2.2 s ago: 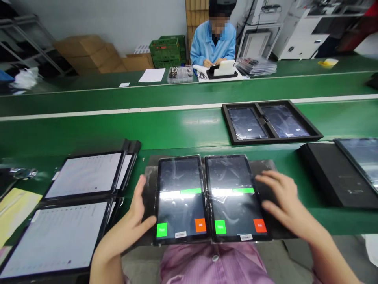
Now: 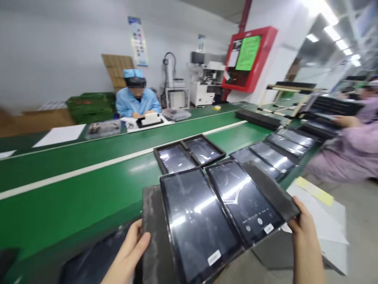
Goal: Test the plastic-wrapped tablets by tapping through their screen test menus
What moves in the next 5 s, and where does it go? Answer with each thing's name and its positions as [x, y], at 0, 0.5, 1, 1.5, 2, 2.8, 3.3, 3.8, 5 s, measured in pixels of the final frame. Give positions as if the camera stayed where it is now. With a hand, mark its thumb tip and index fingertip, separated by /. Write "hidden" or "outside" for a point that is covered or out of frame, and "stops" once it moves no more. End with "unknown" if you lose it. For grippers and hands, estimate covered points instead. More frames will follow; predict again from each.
black foam tray with two wrapped tablets: [219, 213] [264, 165] [242, 178] stops
black foam tray with two wrapped tablets: [97, 259] [97, 259] [97, 259] [97, 259] [97, 259] outside [142, 277] stops
left hand: [145, 227]/[149, 220] [233, 181]/[225, 170] [129, 229]/[130, 229] [142, 233]/[134, 228] outside outside outside outside outside
right hand: [289, 195]/[289, 199] [321, 158]/[311, 162] [235, 212]/[234, 196] [184, 224]/[192, 207] [187, 225]/[191, 208] [205, 244]/[200, 222] [203, 243]/[197, 217] [203, 245]/[198, 216] [211, 262]/[193, 251]

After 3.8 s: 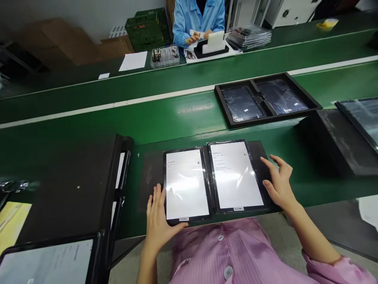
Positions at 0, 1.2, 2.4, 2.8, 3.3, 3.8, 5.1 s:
left hand: [185, 216]/[163, 189] [175, 211]/[173, 182] [166, 209]/[165, 182] [173, 203]/[171, 180] [188, 159]/[189, 160] [198, 158]/[191, 163] unknown
right hand: [264, 181]/[261, 158] [284, 198]/[255, 182] [260, 187]/[246, 175] [236, 184]/[231, 169] [243, 146]/[235, 138] [243, 140]/[230, 145] [230, 135]/[229, 141]

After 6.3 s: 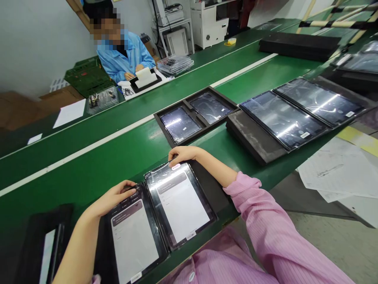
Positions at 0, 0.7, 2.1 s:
left hand: [139, 189]/[136, 187] [148, 197]/[144, 184] [128, 236]/[136, 223]
right hand: [167, 172]/[172, 164] [194, 177]/[196, 172] [191, 198]/[190, 195]

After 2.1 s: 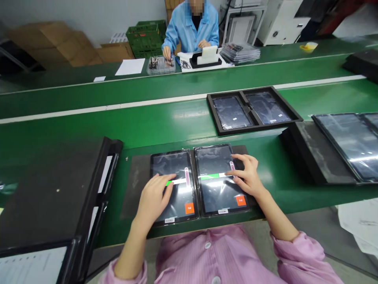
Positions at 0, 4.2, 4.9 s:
left hand: [172, 182]/[176, 175] [129, 148]/[139, 152] [151, 189]/[149, 154]
right hand: [235, 176]/[227, 175] [253, 130]/[249, 144] [222, 167]/[227, 175]

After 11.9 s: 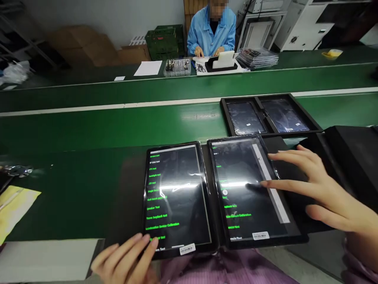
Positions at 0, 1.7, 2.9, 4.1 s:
black foam tray with two wrapped tablets: hidden [210, 197] [208, 194] [199, 186]
right hand: [312, 218]/[264, 188] [322, 186]/[273, 149] [282, 138]/[246, 142] [244, 132]/[250, 133]

